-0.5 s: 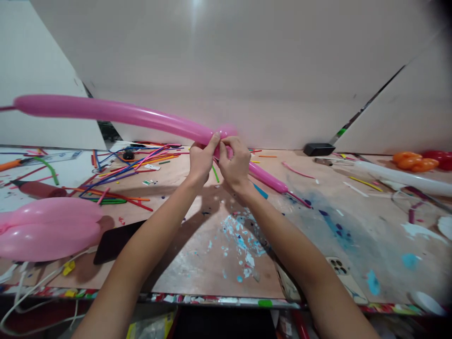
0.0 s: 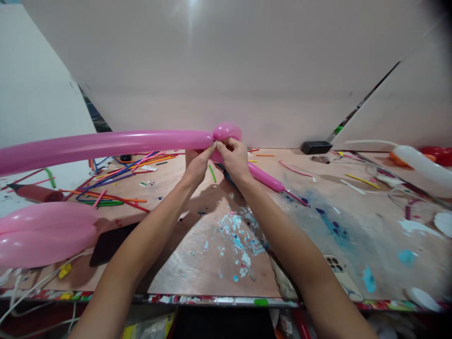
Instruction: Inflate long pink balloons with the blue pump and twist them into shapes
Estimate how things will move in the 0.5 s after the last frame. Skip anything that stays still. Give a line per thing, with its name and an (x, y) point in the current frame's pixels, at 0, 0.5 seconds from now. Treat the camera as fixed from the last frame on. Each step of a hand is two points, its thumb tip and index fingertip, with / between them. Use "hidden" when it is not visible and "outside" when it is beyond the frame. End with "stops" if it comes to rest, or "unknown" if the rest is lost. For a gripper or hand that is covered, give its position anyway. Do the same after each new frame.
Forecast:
long pink balloon: (117, 143) (120, 134)
left hand: (219, 142)/(213, 141) (216, 148)/(213, 152)

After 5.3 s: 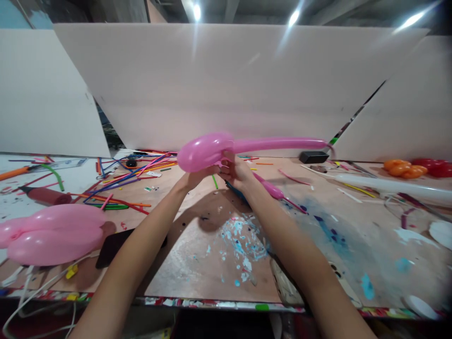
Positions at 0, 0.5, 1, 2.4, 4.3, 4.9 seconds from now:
long pink balloon: (230, 147) (223, 155) (171, 199) (199, 217) (188, 218) (256, 168)
pink balloon twisted into a long loop: (268, 187) (268, 187) (231, 157) (170, 123) (181, 125) (134, 135)
left hand: (219, 166)/(221, 161) (205, 148)/(206, 153) (174, 137)/(182, 150) (215, 149)/(218, 153) (209, 156)/(213, 159) (183, 146)/(182, 150)
right hand: (222, 150)/(225, 158) (227, 151)/(225, 154) (245, 165)/(248, 162) (216, 164)/(219, 162) (222, 161)/(222, 162) (210, 170)/(208, 162)

